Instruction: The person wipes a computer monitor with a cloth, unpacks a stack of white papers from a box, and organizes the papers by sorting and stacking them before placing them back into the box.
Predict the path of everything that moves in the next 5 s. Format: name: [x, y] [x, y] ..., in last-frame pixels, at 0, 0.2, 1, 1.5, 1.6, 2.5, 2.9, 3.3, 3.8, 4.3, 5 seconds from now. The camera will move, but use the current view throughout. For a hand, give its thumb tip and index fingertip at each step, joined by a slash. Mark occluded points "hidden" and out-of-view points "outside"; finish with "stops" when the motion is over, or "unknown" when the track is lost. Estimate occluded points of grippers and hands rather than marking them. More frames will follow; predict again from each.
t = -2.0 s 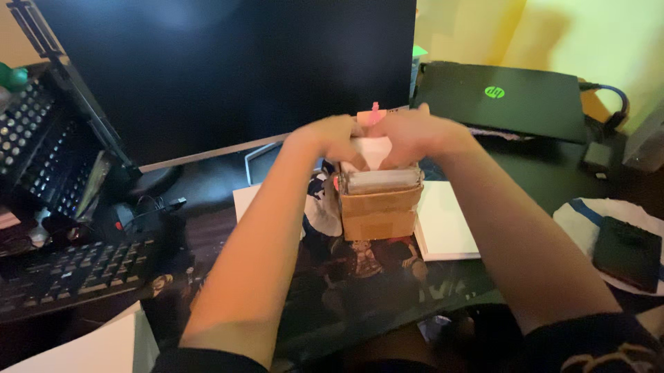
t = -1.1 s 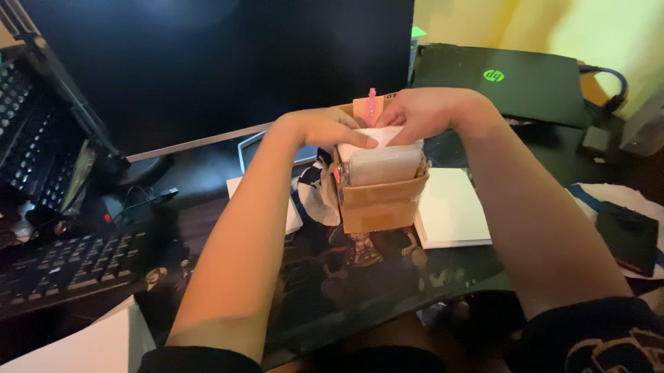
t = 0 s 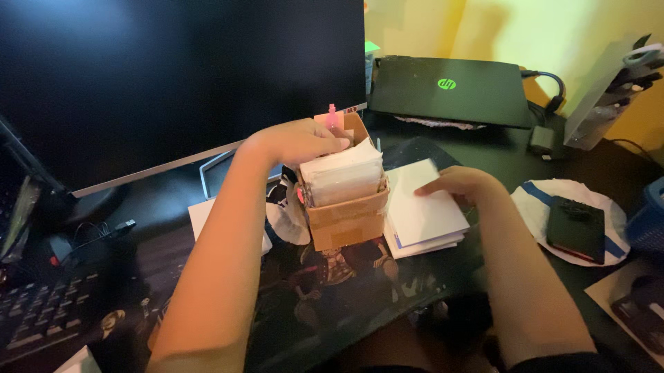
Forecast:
stack of white papers with printed sheet: [425, 202] [438, 192] [335, 74] [330, 92] [330, 108] [335, 129] [334, 129] [333, 135] [331, 134] [327, 130] [332, 138]
stack of white papers: [420, 240] [420, 240] [420, 240] [420, 240] [420, 240] [416, 217] [417, 225] [467, 137] [332, 66] [323, 76] [330, 118]
left hand: [347, 143]/[335, 160] [343, 142]/[332, 160] [308, 105]/[302, 87] [305, 122]/[300, 106] [305, 131]/[299, 109] [316, 142]/[315, 116] [317, 138]/[315, 112] [316, 143]/[316, 123] [315, 142]/[280, 109] [310, 137]/[285, 106] [310, 140]/[302, 99]
right hand: [420, 194]/[428, 196] [439, 181]/[432, 177] [348, 79]/[346, 47] [342, 98]/[338, 66] [341, 113]/[338, 85] [415, 216]/[393, 179] [419, 213]/[408, 194] [474, 124]/[470, 105] [359, 70]/[351, 48] [339, 68]/[324, 48] [322, 120]/[314, 107]

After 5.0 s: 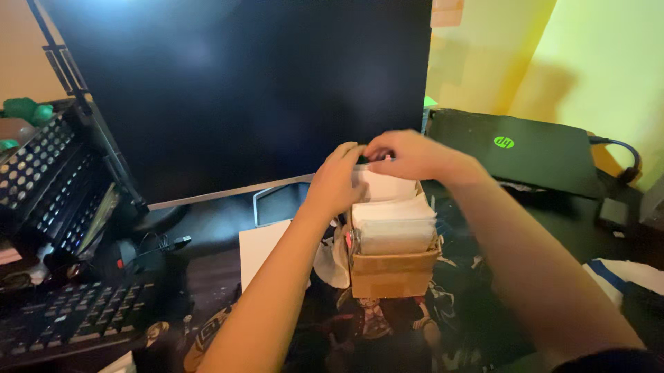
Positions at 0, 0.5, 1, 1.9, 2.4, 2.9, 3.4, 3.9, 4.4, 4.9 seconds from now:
thick stack of white papers: [118, 365] [118, 365] [118, 365] [118, 365] outside outside [105, 342] [267, 250] [267, 248] [239, 233]
left hand: [365, 186]/[363, 148] [319, 170]/[303, 160] [250, 233]/[244, 231] [160, 220]/[137, 226] outside outside [67, 338]/[51, 319] [254, 251]/[231, 231] [260, 252]/[221, 220] [228, 235]/[210, 222]
right hand: [379, 169]/[372, 155] [394, 169]/[388, 152] [273, 237]/[273, 234] [184, 294]/[206, 289] outside outside/[127, 364] [179, 298]/[197, 252] [279, 242]/[305, 211] [305, 212]/[304, 208] [250, 237]/[276, 195]

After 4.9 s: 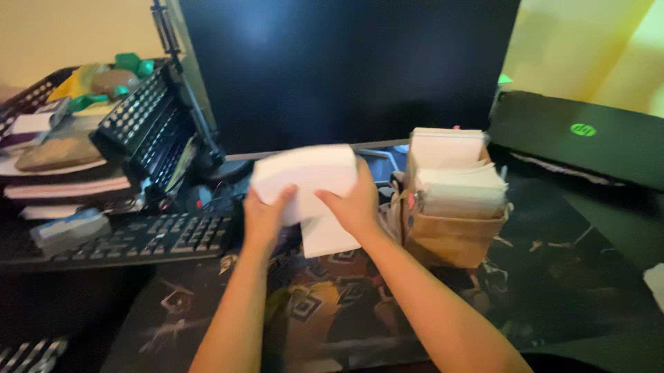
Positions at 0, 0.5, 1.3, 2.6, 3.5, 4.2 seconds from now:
thick stack of white papers: [305, 184] [439, 41] [464, 143] [446, 157] [437, 157] [457, 165]
left hand: [292, 188]/[275, 175] [415, 90]/[405, 76] [403, 151]/[412, 138] [424, 148]/[421, 134] [436, 240]/[408, 183] [328, 225]/[320, 198]
right hand: [314, 190]/[341, 154] [467, 58]/outside [466, 154]/[445, 113] [457, 177]/[449, 140] [457, 184]/[430, 171] [447, 153]/[435, 151]

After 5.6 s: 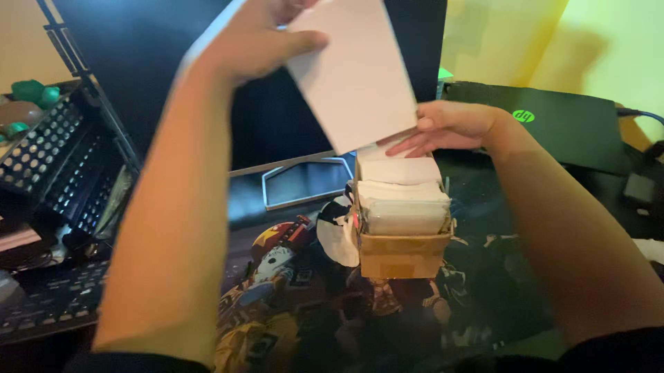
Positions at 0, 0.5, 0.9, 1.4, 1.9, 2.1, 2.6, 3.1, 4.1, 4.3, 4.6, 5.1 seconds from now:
brown cardboard box: [403, 241] [403, 241] [403, 241] [403, 241] [403, 241] [403, 241] [403, 241] [403, 241] [403, 241] [403, 241] [391, 241] [422, 237]
stack of white papers: [351, 73] [395, 118] [401, 149] [402, 161] [403, 162] [403, 162] [403, 162] [403, 162] [403, 162] [403, 162] [392, 162] [435, 153]
left hand: [322, 44]/[322, 16] [377, 94]/[381, 74] [387, 146]/[391, 127] [375, 153]/[380, 148] [373, 134]/[371, 131] [376, 148]/[372, 148] [358, 149]/[364, 144] [383, 187]/[366, 136] [376, 164]/[367, 143] [357, 162]/[350, 149] [340, 202]/[348, 174] [426, 246]/[392, 188]
right hand: [415, 125]/[384, 128] [417, 148]/[410, 134] [415, 149]/[407, 132] [416, 153]/[405, 144] [424, 122]/[421, 122] [419, 138]/[420, 140] [437, 136]/[416, 139] [428, 192]/[429, 131] [426, 163]/[433, 131] [451, 149]/[439, 133] [429, 166]/[404, 170] [461, 167]/[426, 165]

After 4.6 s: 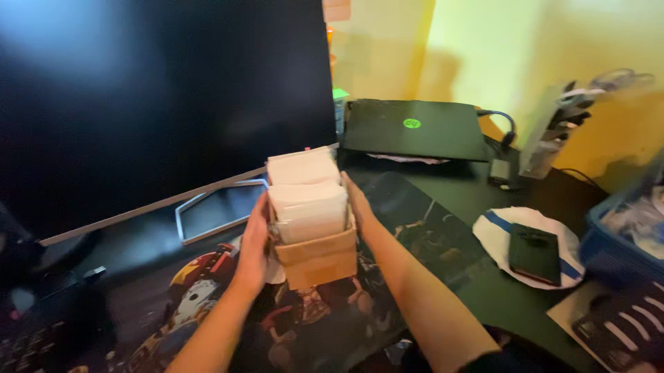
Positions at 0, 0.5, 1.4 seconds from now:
brown cardboard box: [316, 247] [342, 237] [459, 216]
stack of white papers: [304, 173] [337, 160] [495, 153]
left hand: [262, 218]/[268, 191] [347, 245]/[311, 198] [457, 223]/[437, 171]
right hand: [344, 174]/[324, 181] [369, 171]/[341, 173] [527, 176]/[505, 173]

